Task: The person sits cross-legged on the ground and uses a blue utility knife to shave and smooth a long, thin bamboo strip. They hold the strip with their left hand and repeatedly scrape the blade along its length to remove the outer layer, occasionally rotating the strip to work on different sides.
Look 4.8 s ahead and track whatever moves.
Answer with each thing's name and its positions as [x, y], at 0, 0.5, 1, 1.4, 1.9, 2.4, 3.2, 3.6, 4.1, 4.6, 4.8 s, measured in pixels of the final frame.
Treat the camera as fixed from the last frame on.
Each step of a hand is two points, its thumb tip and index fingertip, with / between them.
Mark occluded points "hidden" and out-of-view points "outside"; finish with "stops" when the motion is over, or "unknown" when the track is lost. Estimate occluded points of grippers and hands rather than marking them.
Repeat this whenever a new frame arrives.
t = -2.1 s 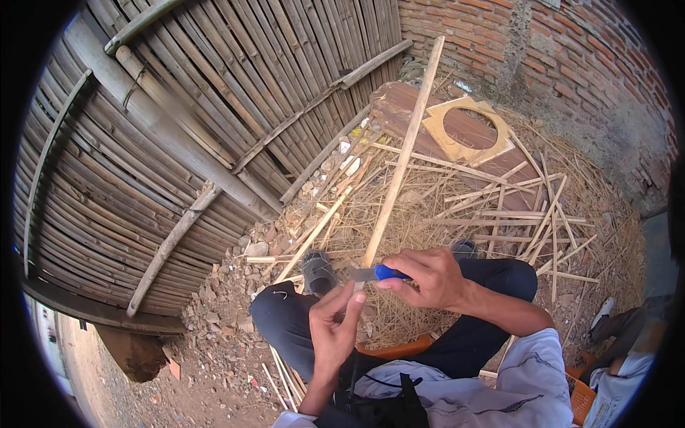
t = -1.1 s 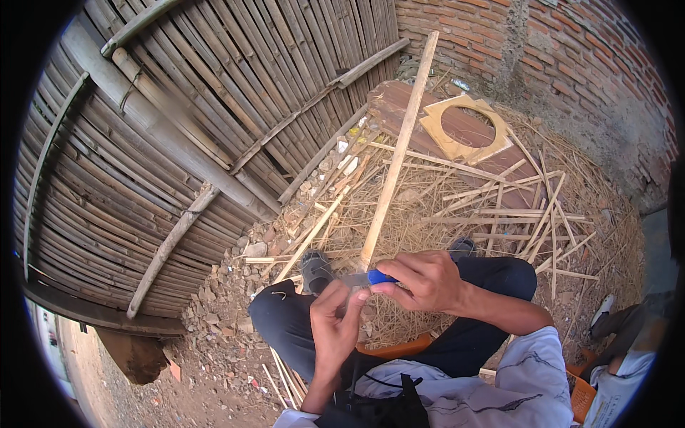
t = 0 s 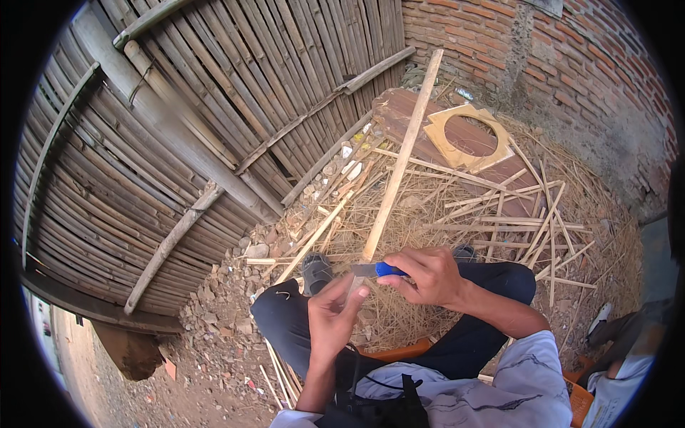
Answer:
long thin bamboo strip: [397, 175] [400, 174] [396, 178] [403, 175] [402, 181] [408, 223] [400, 188] [400, 188] [393, 215] [395, 208] [396, 207]
blue utility knife: [385, 270] [384, 267] [413, 233] [385, 268] [391, 255] [436, 196] [381, 270] [383, 262] [415, 208] stops
left hand: [364, 288]/[362, 273] [368, 284]/[370, 277] [354, 291]/[363, 282] [364, 287]/[367, 274] [363, 293]/[363, 279] [352, 313]/[359, 302] [356, 287]/[361, 312] [354, 288]/[362, 312] [344, 305]/[360, 310] [361, 295]/[366, 298] [357, 287]/[367, 296]
right hand: [380, 282]/[387, 262] [378, 282]/[386, 263] [406, 242]/[414, 227] [379, 281]/[387, 263] [391, 259]/[397, 244] [429, 201]/[433, 197] [376, 281]/[382, 265] [382, 271]/[388, 257] [412, 217]/[420, 207] stops

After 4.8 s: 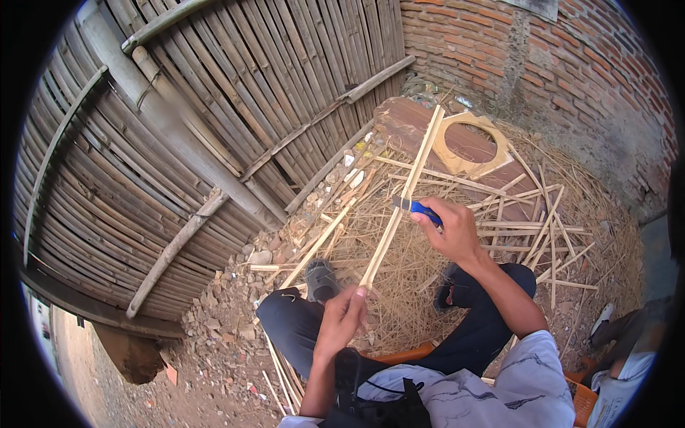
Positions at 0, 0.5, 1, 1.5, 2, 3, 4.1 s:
long thin bamboo strip: [399, 211] [391, 191] [394, 190] [401, 205] [393, 229] [382, 228] [383, 211]
blue utility knife: [418, 208] [382, 272] [385, 267] [405, 228] [434, 174] [435, 190] [409, 222]
left hand: [362, 289]/[372, 297] [362, 281]/[373, 288] [364, 281]/[371, 292] [362, 291]/[368, 303] [352, 304]/[356, 318] [351, 300]/[364, 317] [358, 288]/[373, 293]
right hand: [412, 217]/[419, 207] [379, 281]/[383, 266] [382, 276]/[386, 262] [401, 240]/[409, 228] [429, 176]/[435, 172] [418, 192]/[409, 190] [403, 231]/[408, 219]

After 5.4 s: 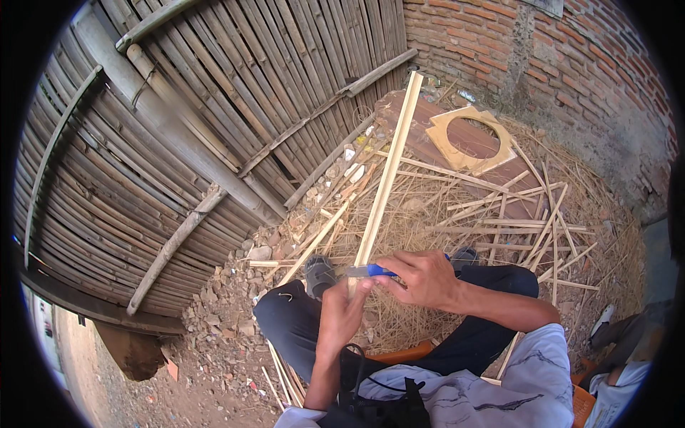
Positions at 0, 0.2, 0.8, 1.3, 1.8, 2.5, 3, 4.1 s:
long thin bamboo strip: [385, 186] [381, 184] [392, 206] [388, 189] [383, 187] [387, 180] [390, 199] [399, 214]
blue utility knife: [376, 271] [375, 264] [429, 178] [378, 268] [373, 275] [374, 269] [429, 183] [421, 195]
left hand: [369, 280]/[366, 287] [366, 278]/[363, 289] [369, 291]/[365, 306] [372, 284]/[371, 294] [377, 282]/[362, 296] [376, 276]/[361, 286] [362, 291]/[361, 304] [354, 297]/[358, 317]
right hand: [377, 282]/[381, 267] [376, 276]/[379, 259] [419, 194]/[427, 184] [379, 278]/[382, 261] [377, 285]/[379, 269] [377, 279]/[379, 261] [426, 190]/[434, 181] [418, 204]/[426, 191]

